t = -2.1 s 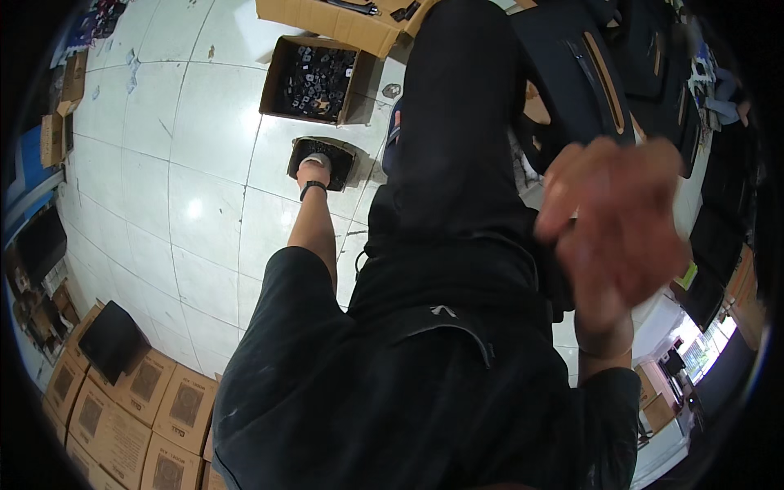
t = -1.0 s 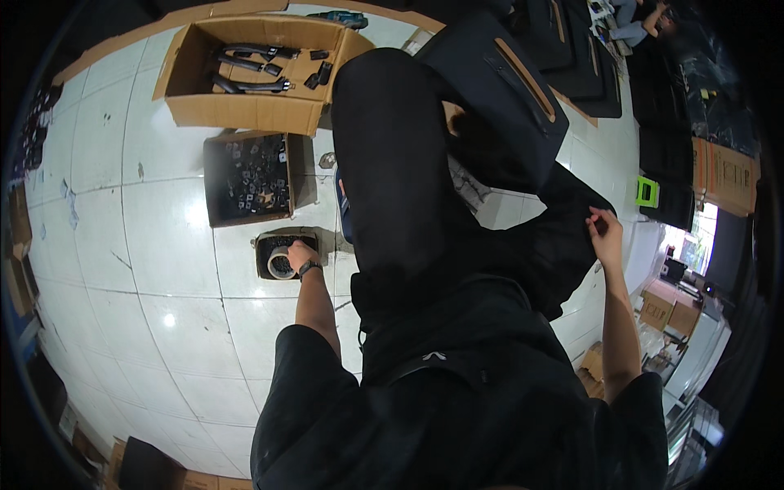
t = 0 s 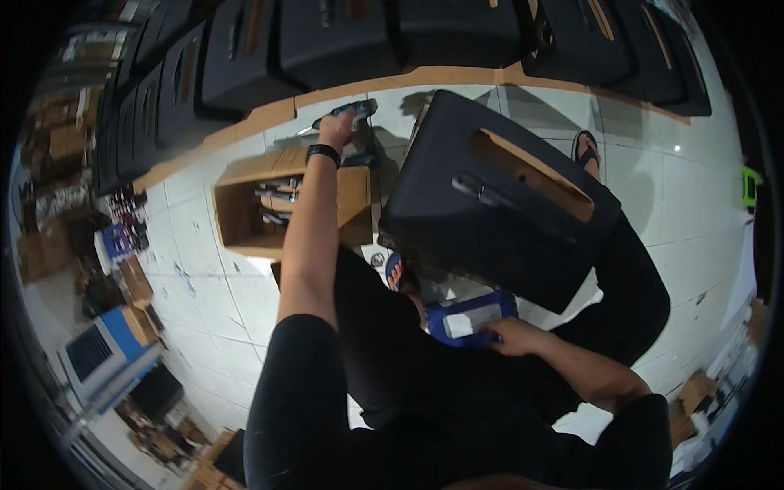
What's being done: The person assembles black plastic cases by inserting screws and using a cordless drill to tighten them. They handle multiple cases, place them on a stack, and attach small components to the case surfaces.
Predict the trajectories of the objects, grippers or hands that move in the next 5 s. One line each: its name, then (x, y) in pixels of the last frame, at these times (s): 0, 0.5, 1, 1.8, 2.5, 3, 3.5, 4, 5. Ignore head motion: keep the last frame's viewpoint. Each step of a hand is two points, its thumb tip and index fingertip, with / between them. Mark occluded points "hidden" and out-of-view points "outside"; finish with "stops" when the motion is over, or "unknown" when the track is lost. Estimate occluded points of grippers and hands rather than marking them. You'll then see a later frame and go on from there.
teal cordless drill: (353, 116) (304, 127) (288, 95) (639, 429) (557, 433) (544, 425) (591, 372) (624, 208) (567, 158)
small black screw: hidden hidden hidden hidden outside (426, 440) (438, 253) (477, 141) (469, 153)
left hand: (350, 107)/(349, 116) (341, 143)/(320, 154) (289, 62)/(297, 75) outside outside (396, 460)/(410, 435) (416, 250)/(434, 243) (474, 150)/(482, 141) (467, 168)/(469, 150)
right hand: (489, 348)/(482, 334) (476, 352)/(469, 335) (483, 363)/(465, 339) (596, 466)/(628, 452) (521, 466)/(518, 466) (511, 453)/(506, 456) (559, 412)/(572, 379) (586, 256)/(570, 232) (538, 225)/(540, 194)

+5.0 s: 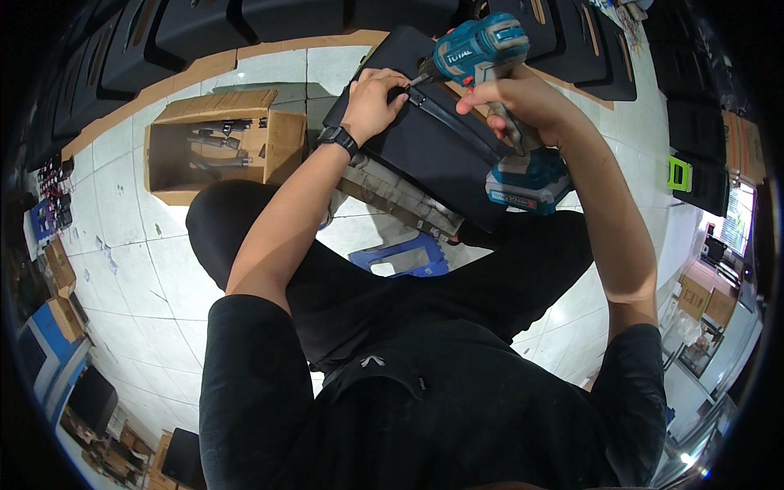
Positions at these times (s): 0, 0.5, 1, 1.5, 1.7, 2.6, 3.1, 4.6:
teal cordless drill: (492, 67) (487, 67) (478, 58) (478, 63) (473, 63) (488, 81) (604, 220) (627, 260)
left hand: (403, 98)/(406, 84) (409, 91)/(409, 85) (410, 103)/(406, 85) (412, 105)/(410, 83) (412, 105)/(410, 84) (389, 56)/(375, 16) (267, 296)/(268, 296) (288, 274)/(282, 276)
right hand: (469, 106)/(470, 94) (457, 98)/(469, 107) (458, 95)/(468, 93) (460, 96)/(472, 101) (458, 97)/(475, 107) (466, 104)/(454, 103) (583, 242)/(582, 192) (600, 270)/(606, 240)

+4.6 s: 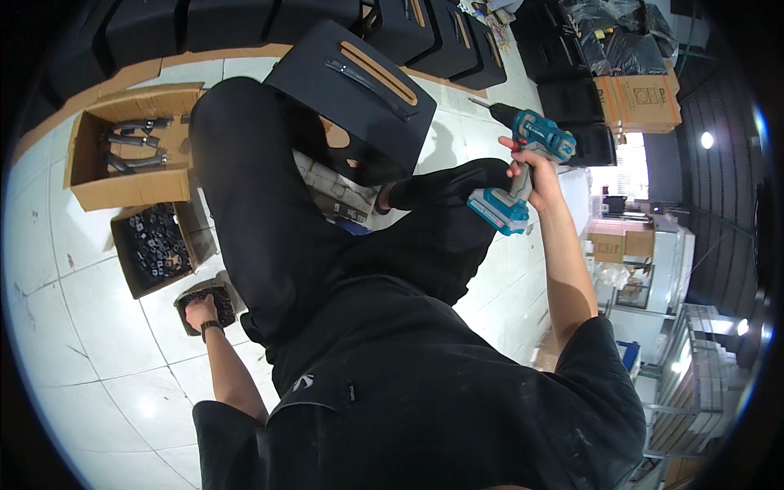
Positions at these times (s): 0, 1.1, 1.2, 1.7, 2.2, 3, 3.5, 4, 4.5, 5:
teal cordless drill: (534, 141) (490, 106) (491, 113) (503, 121) (497, 104) (496, 103) (492, 97) (498, 111) (500, 125) (492, 110)
left hand: (209, 296)/(202, 302) (277, 152)/(276, 156) (273, 150)/(269, 155) (266, 163)/(261, 168) (260, 173)/(255, 177) (261, 172)/(255, 177) (260, 167)/(254, 171) (275, 152)/(268, 155) (268, 161)/(257, 160) (237, 169)/(243, 173)
right hand: (517, 155)/(511, 137) (473, 100)/(479, 79) (472, 104)/(481, 85) (475, 110)/(468, 112) (475, 100)/(469, 97) (471, 97)/(464, 98) (472, 93)/(461, 92) (476, 103)/(468, 106) (475, 106)/(470, 113) (470, 104)/(463, 98)

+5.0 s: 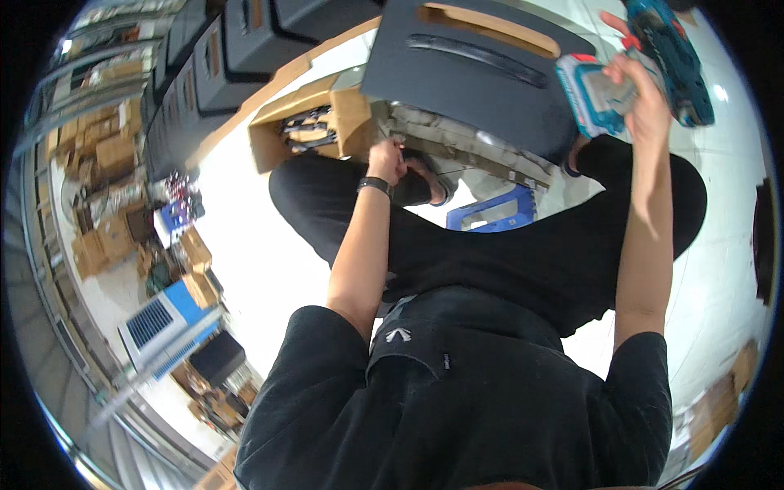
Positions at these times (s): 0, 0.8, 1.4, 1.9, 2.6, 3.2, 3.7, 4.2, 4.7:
teal cordless drill: (655, 61) (596, 51) (557, 113) (594, 130) (584, 139) (569, 161) (618, 128) (696, 175) (664, 181)
small black screw: hidden hidden (346, 13) outside (388, 38) (399, 50) outside (561, 9) (556, 70)
left hand: (391, 147)/(398, 150) (296, 88)/(297, 82) (312, 19)/(325, 1) outside (365, 32)/(381, 19) (376, 44)/(392, 37) (368, 19)/(382, 7) outside (508, 80)/(518, 61)
right hand: (614, 53)/(601, 41) (558, 63)/(539, 14) (536, 152)/(523, 49) (563, 171)/(574, 69) (560, 173)/(557, 105) (546, 175)/(548, 97) (587, 166)/(568, 102) (661, 205)/(651, 149) (633, 217)/(630, 169)

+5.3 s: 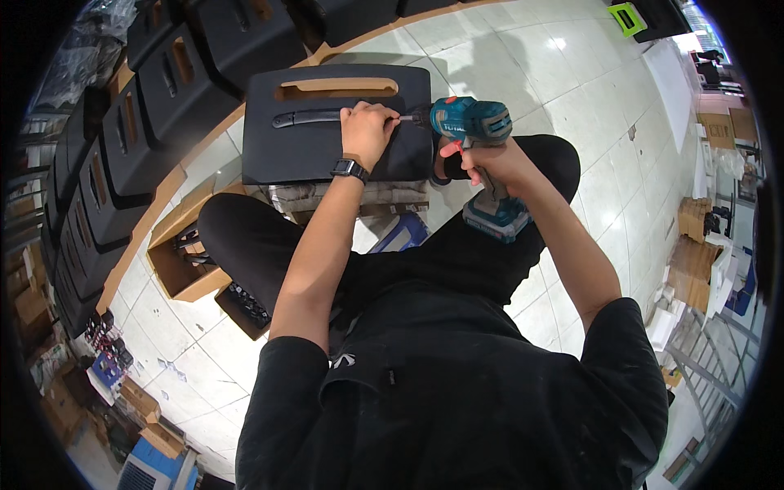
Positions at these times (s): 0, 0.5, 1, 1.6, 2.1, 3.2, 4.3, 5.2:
teal cordless drill: (475, 129) (461, 111) (450, 88) (429, 76) (428, 79) (423, 82) (458, 83) (434, 124)
left hand: (396, 122)/(394, 117) (393, 120)/(393, 115) (391, 120)/(390, 113) (391, 120)/(385, 114) (386, 126)/(387, 113) (389, 126)/(381, 109) (312, 155)/(251, 144) (257, 318)/(268, 316)
right hand: (467, 163)/(448, 137) (455, 146)/(444, 132) (440, 125)/(443, 120) (417, 110)/(429, 111) (418, 111)/(424, 108) (419, 114)/(423, 115) (458, 114)/(447, 111) (428, 148)/(413, 120)

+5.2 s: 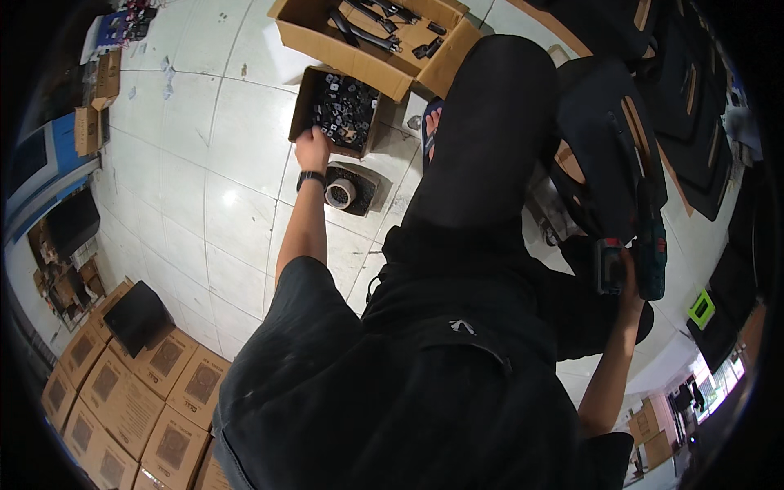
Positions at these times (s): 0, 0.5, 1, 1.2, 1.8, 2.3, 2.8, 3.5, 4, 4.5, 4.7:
teal cordless drill: (646, 251) (686, 297) (688, 324) (683, 319) (672, 331) (668, 327) (660, 307) (654, 296) (646, 271) (646, 263) (645, 261)
small black screw: hidden hidden hidden hidden hidden hidden hidden hidden (606, 138) (605, 152) (601, 154)
left hand: (326, 127)/(334, 136) (368, 185)/(359, 179) (366, 177)/(365, 176) (371, 178)/(368, 178) (367, 176)/(365, 177) (366, 178)/(362, 177) (357, 178)/(352, 177) (579, 107)/(581, 97) (600, 141)/(607, 134) (600, 157)/(606, 151) (597, 158)/(604, 153)
right hand: (626, 250)/(641, 231) (662, 291)/(672, 272) (667, 315)/(675, 294) (661, 311)/(672, 287) (647, 321)/(667, 299) (646, 317)/(662, 292) (636, 300)/(653, 275) (629, 294)/(642, 269) (627, 280)/(632, 257) (624, 278)/(629, 249) (622, 278)/(625, 252)

